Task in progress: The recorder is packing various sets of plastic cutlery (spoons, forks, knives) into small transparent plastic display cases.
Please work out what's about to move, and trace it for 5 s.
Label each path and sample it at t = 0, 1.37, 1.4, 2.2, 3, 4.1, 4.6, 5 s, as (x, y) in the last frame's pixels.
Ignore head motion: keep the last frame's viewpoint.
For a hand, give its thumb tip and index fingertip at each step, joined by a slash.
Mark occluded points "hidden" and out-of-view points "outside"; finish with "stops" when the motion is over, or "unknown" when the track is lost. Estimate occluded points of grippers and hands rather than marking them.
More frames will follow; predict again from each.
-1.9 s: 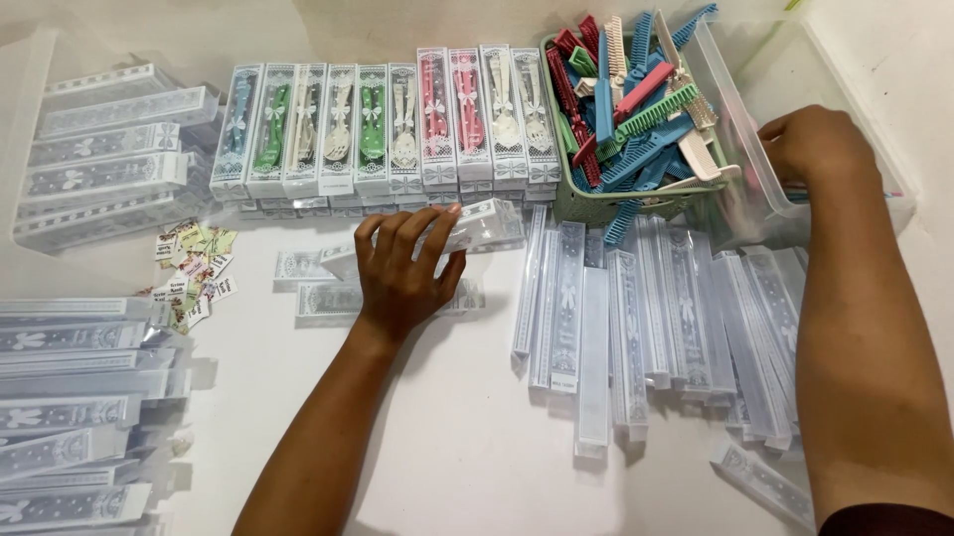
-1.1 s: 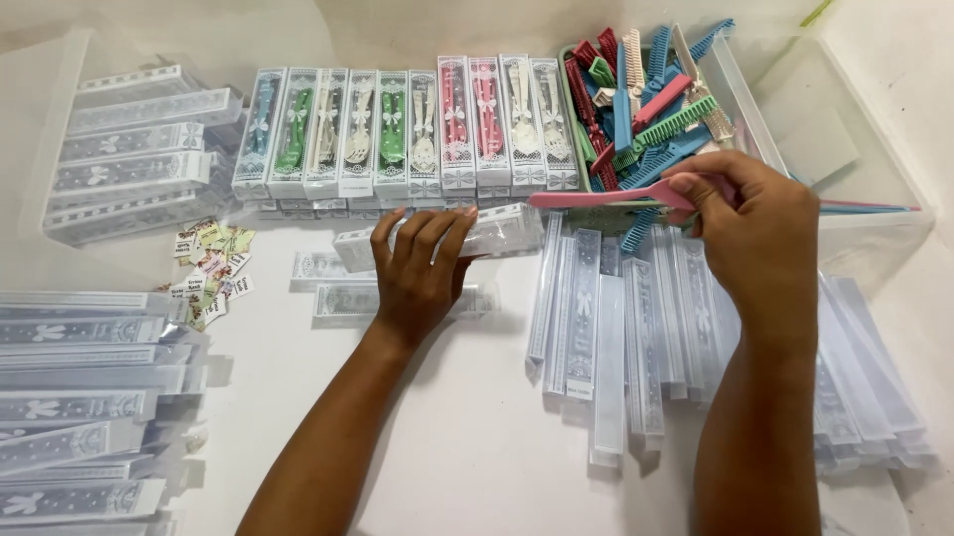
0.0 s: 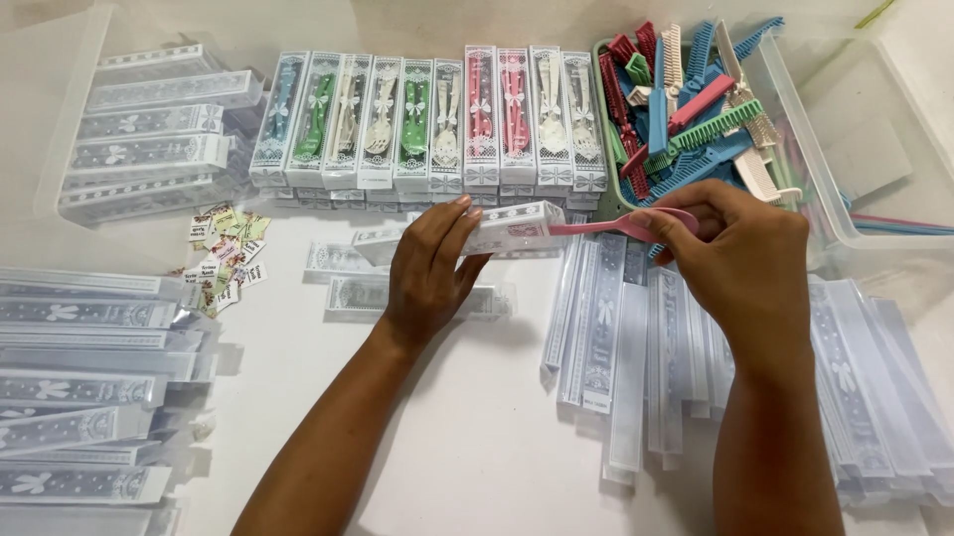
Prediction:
clear patterned plastic case: (459, 235) (472, 246) (471, 246) (480, 243) (483, 243) (489, 244) (475, 239) (475, 239)
pink plastic spoon: (599, 228) (507, 248) (506, 249) (492, 249) (490, 249) (487, 252) (470, 244) (471, 243)
left hand: (495, 245)/(477, 211) (505, 258)/(498, 222) (506, 260)/(500, 223) (514, 260)/(509, 224) (513, 256)/(498, 220) (524, 261)/(519, 225) (514, 249)/(498, 212) (510, 249)/(497, 213)
right hand: (645, 211)/(655, 203) (586, 252)/(587, 233) (587, 253)/(586, 237) (567, 255)/(558, 220) (572, 256)/(556, 209) (538, 261)/(544, 234) (855, 84)/(837, 78) (845, 147)/(828, 158)

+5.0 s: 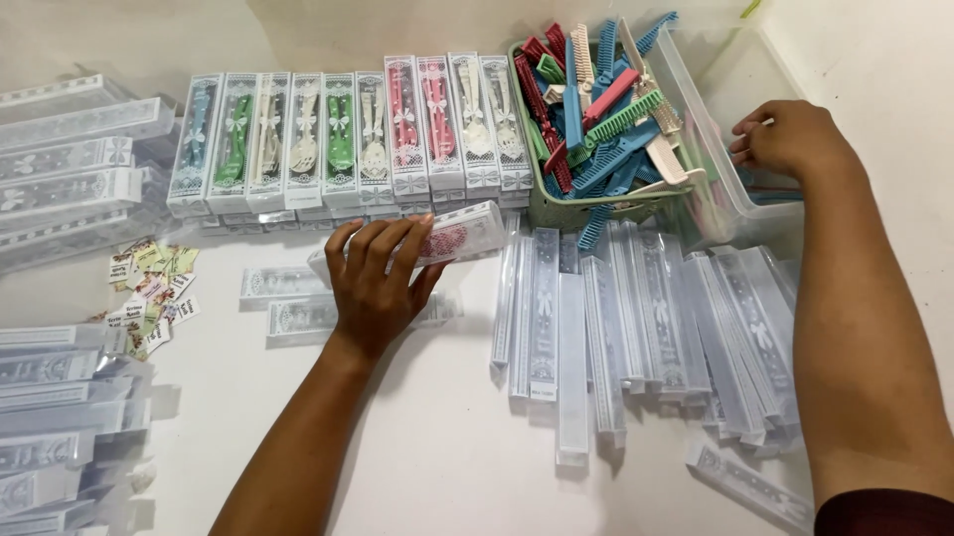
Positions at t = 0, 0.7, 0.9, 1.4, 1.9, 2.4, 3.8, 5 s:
right hand: (750, 123)/(738, 134) (716, 166)/(719, 148) (710, 156)/(708, 154) (697, 187)/(703, 167) (723, 139)/(729, 120) (727, 129)/(748, 105) (706, 190)/(706, 143) (719, 183)/(710, 164)

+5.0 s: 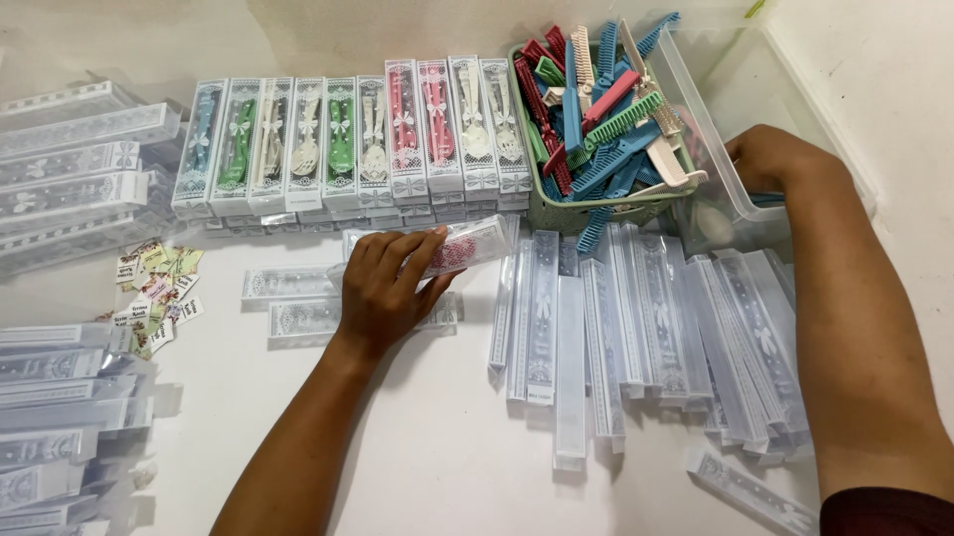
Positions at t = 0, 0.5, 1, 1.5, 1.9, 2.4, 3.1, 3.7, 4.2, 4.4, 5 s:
pink plastic fork: hidden hidden hidden hidden hidden (769, 121) (626, 173) (591, 217) (523, 240) (452, 256) (443, 259)
left hand: (456, 267)/(440, 229) (456, 267)/(440, 229) (454, 267)/(440, 229) (462, 270)/(449, 233) (463, 270)/(450, 234) (465, 270)/(453, 235) (446, 258)/(432, 221) (441, 269)/(413, 224) (445, 262)/(427, 226) (456, 271)/(434, 230) (458, 274)/(442, 236)
right hand: (720, 187)/(710, 169) (700, 204)/(708, 198) (701, 191)/(713, 189) (679, 176)/(692, 179) (715, 176)/(717, 162) (798, 95)/(774, 96) (659, 181)/(650, 170) (637, 215)/(627, 205) (574, 240)/(566, 231) (518, 253)/(522, 250) (517, 260)/(528, 248)

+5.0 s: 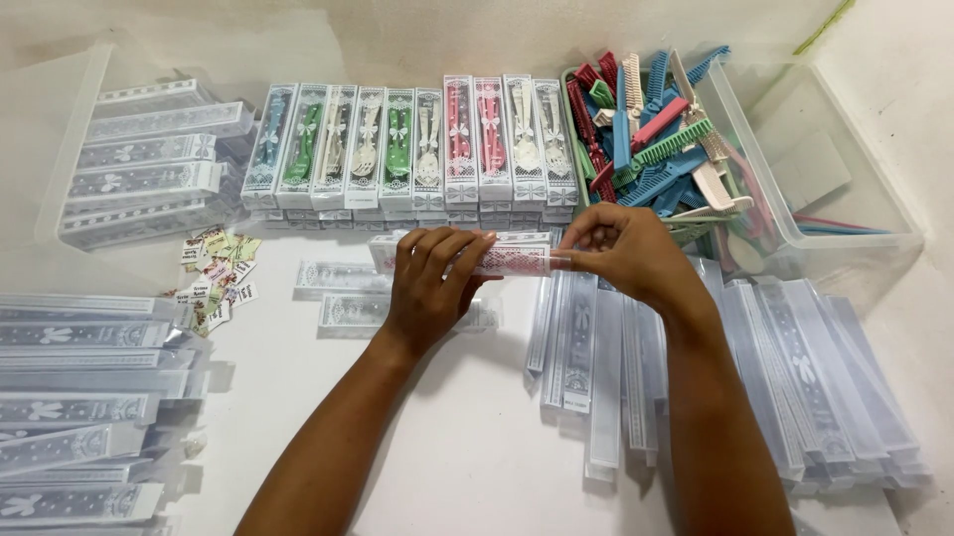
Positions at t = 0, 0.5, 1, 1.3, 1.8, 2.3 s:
clear patterned plastic case: (470, 255) (461, 248) (472, 255) (494, 243) (495, 239) (481, 242)
pink plastic spoon: (467, 259) (459, 252) (470, 261) (490, 247) (490, 243) (480, 246)
pink plastic fork: (484, 259) (474, 251) (484, 261) (503, 243) (502, 237) (490, 240)
left hand: (499, 273)/(489, 235) (493, 264)/(485, 227) (498, 274)/(491, 245) (488, 257)/(470, 223) (486, 256)/(466, 222) (499, 264)/(476, 220)
right hand: (555, 265)/(567, 255) (548, 259)/(536, 223) (527, 286)/(522, 217) (523, 250)/(540, 182) (531, 239)/(549, 180) (519, 233)/(537, 197)

